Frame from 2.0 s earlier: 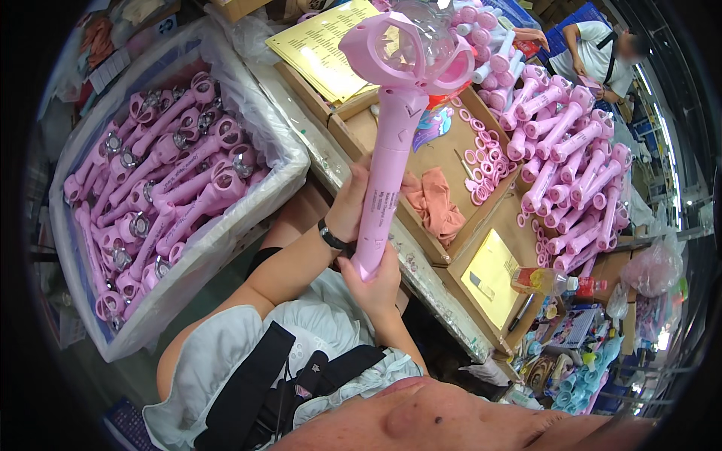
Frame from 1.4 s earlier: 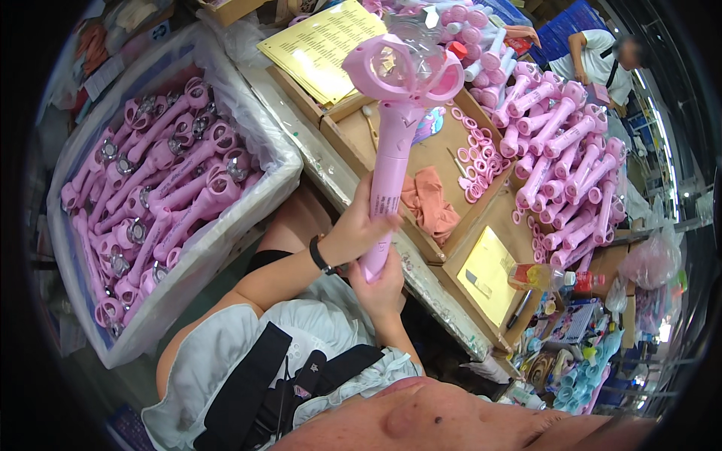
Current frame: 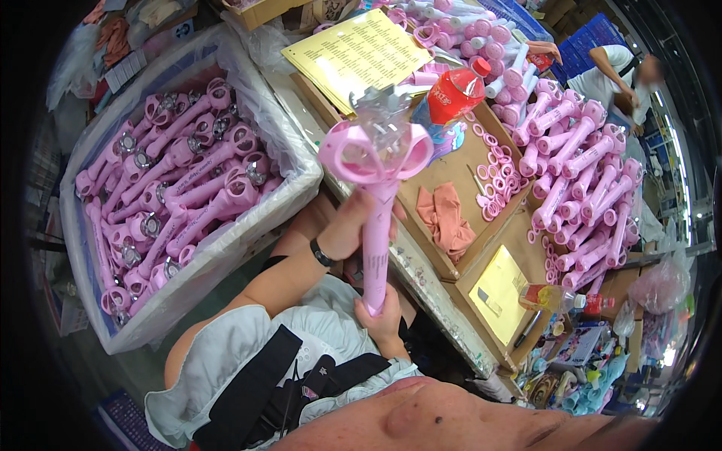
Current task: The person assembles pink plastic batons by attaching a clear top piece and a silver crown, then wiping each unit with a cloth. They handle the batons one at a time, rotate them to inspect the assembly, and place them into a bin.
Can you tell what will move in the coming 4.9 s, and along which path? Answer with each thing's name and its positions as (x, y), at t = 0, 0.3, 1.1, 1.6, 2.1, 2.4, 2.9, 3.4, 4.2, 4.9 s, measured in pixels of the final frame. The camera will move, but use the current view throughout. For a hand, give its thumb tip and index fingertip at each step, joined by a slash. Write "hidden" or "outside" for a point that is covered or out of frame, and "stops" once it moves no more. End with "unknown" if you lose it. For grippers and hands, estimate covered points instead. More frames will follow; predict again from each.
pink baton with silver crown: (378, 209) (380, 224) (394, 232) (569, 174) (574, 121) (571, 130) (568, 135) (560, 138) (561, 139) hidden
pink baton with silver crown: hidden hidden hidden (512, 195) (512, 195) (512, 195) (512, 195) (512, 195) (590, 132) (583, 134)
left hand: (364, 193)/(395, 188) (391, 236)/(364, 168) (394, 224)/(386, 177) (411, 197)/(417, 168) (404, 196)/(413, 177) (401, 197)/(411, 180) (407, 199)/(412, 181) (411, 200)/(416, 184) (407, 201)/(410, 186) (403, 198)/(408, 185)
right hand: (355, 301)/(375, 283) (360, 293)/(371, 279) (378, 317)/(363, 298) (518, 224)/(524, 219) (551, 119)/(548, 126) (552, 119)/(561, 135) (540, 137)/(543, 133) (524, 160)/(546, 149) (563, 156)/(578, 159) (556, 153)/(570, 155)

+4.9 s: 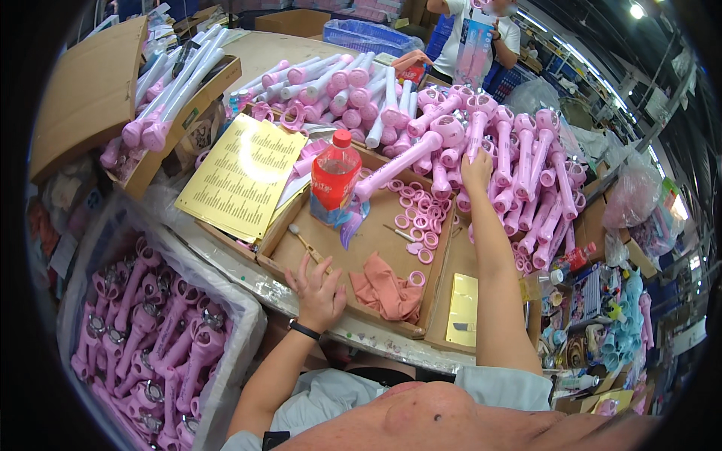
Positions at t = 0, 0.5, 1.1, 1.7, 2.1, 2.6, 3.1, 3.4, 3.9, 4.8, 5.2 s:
pink baton with silver crown: (197, 368) (197, 368) (197, 368) (197, 368) (205, 353) (197, 356) (119, 344) (256, 299) (328, 303) (376, 303) (403, 300)
pink baton with silver crown: (476, 131) (467, 162) stops
salmon-orange cloth: (386, 289) (386, 289) (386, 289) (386, 289) (386, 289) (386, 289) (386, 289) (386, 289) (397, 278) (341, 306) (372, 295)
left hand: (341, 288)/(338, 274) (343, 286)/(339, 273) (356, 282)/(347, 267) (146, 392)/(152, 387) (194, 391)/(187, 382) (190, 396)/(177, 385) (171, 404)/(163, 392) (281, 383)/(271, 364) (337, 379)/(332, 364) (371, 376)/(367, 357) (375, 385)/(363, 355)
right hand: (465, 156)/(480, 148) (453, 158)/(466, 147) (548, 330)/(551, 341) outside outside (568, 446)/(593, 444) (553, 439)/(613, 419) (572, 408)/(585, 396) (408, 258)/(409, 250) (367, 303)/(354, 296) (412, 283)/(391, 273)

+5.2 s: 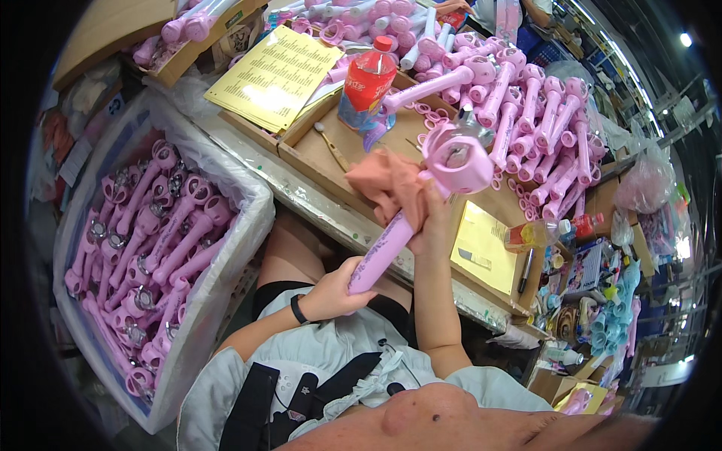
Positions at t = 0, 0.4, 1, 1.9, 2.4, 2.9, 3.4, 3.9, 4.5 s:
pink baton with silver crown: (415, 212) (418, 207) (338, 175) (277, 210) (281, 200) (317, 247) (327, 264) (334, 259) (337, 250)
salmon-orange cloth: (390, 185) (397, 183) (366, 227) (371, 233) (361, 270) (405, 198) (380, 190) (408, 185) (420, 190)
left hand: (373, 295)/(366, 262) (335, 254)/(344, 242) (325, 186)/(335, 161) (236, 211)/(250, 170) (232, 196)/(276, 169) (312, 218)/(333, 231) (341, 242)/(346, 244) (355, 269)/(330, 224) (359, 265)/(338, 198)
right hand: (430, 182)/(410, 174) (426, 184)/(404, 164) (336, 275)/(347, 243) (406, 239)/(390, 233) (395, 260)/(378, 256) (368, 240)/(368, 225) (357, 225)/(358, 204) (410, 198)/(389, 175) (420, 210)/(401, 190)

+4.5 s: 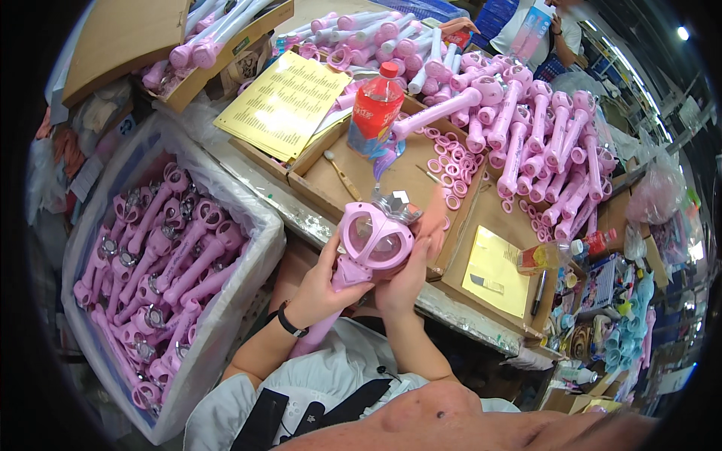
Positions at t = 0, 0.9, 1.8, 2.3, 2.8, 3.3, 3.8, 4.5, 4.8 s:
pink baton with silver crown: (347, 278) (354, 299) (345, 290) (341, 291) (354, 289) (354, 300) (338, 285) (337, 297) (344, 285)
salmon-orange cloth: (430, 220) (394, 289) (412, 234) (401, 282) (435, 266) (438, 262) (424, 262) (428, 261) (418, 260)
left hand: (369, 294)/(347, 229) (363, 300)/(368, 247) (346, 257)/(381, 278) (332, 252)/(368, 268) (360, 279)/(348, 238) (346, 280)/(366, 257) (356, 288)/(340, 233) (352, 305)/(358, 253) (364, 286)/(350, 230)
right hand: (430, 239)/(411, 218) (453, 234)/(419, 194) (372, 279)/(371, 249) (358, 285)/(364, 265) (418, 262)/(414, 242) (430, 264)/(419, 236) (403, 270)/(403, 240) (417, 259)/(420, 237) (389, 272)/(399, 241)

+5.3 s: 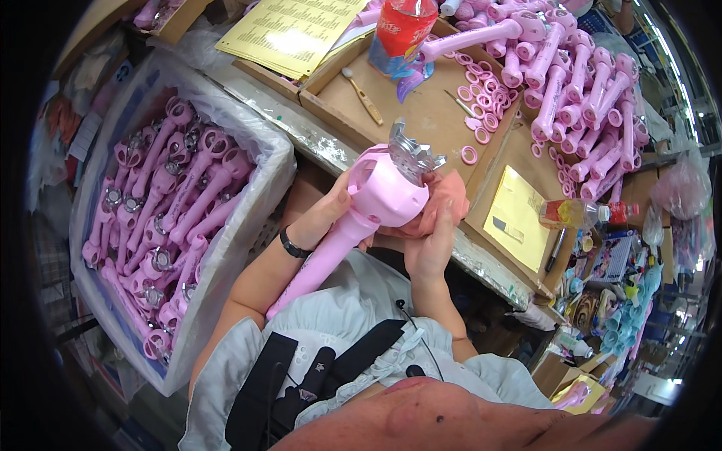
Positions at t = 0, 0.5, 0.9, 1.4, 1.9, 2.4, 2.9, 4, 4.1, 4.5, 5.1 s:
pink baton with silver crown: (352, 229) (337, 219) (332, 217) (352, 219) (357, 224) (336, 210) (356, 156) (348, 169) (352, 171) (338, 178) (342, 171)
salmon-orange cloth: (440, 203) (427, 201) (421, 199) (420, 194) (426, 193) (449, 170) stops
left hand: (349, 194)/(374, 163) (324, 169)/(370, 179) (321, 161)/(368, 175) (364, 171)/(380, 164) (367, 180)/(374, 165) (325, 152)/(372, 172) (328, 142)/(372, 137) (338, 160)/(359, 145) (360, 178)/(363, 158) (268, 147)/(330, 122) (285, 131)/(343, 119)
right hand: (451, 200)/(430, 178) (444, 206)/(442, 185) (455, 206)/(452, 182) (405, 197)/(421, 182) (430, 165)/(441, 152) (460, 175)/(484, 159) (344, 254)/(355, 230) (352, 268)/(363, 241) (352, 268)/(363, 242) (352, 273)/(361, 243) (356, 278)/(357, 252)

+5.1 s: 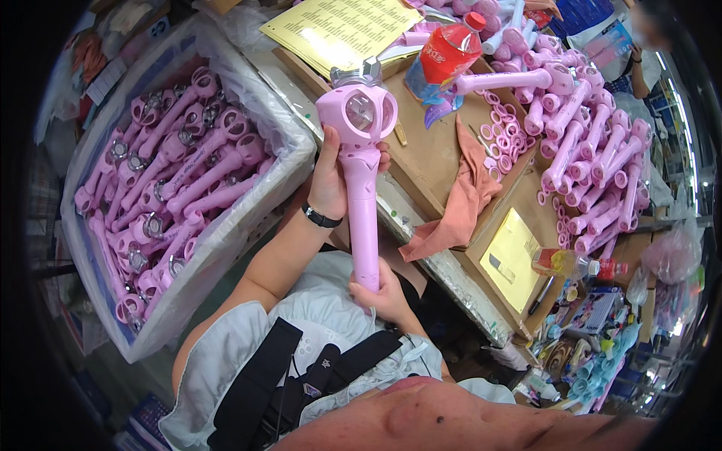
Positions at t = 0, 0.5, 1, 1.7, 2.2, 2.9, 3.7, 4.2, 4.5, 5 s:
pink baton with silver crown: (361, 183) (326, 181) (336, 194) (350, 206) (352, 210) (366, 225) (363, 217) (362, 217) (363, 221) (358, 229)
thin metal tool: (478, 138) (481, 138) (449, 162) (397, 200) (404, 208) (412, 219) (409, 209) (401, 207) (399, 217) (396, 238)
left hand: (318, 131)/(373, 132) (294, 113)/(359, 125) (319, 131)/(368, 141) (351, 150)/(370, 144) (368, 171)/(362, 141) (382, 190)/(388, 143) (377, 169)/(387, 158) (383, 172)/(389, 147) (386, 188)/(391, 151) (370, 210)/(396, 161)
right hand: (350, 288)/(355, 263) (491, 151)/(493, 147) (455, 173)/(462, 159) (411, 213)/(414, 203) (413, 218)/(416, 209) (412, 226)/(411, 234) (409, 217)/(412, 220) (403, 214)/(414, 226) (403, 221)/(407, 235) (398, 236)/(411, 263)

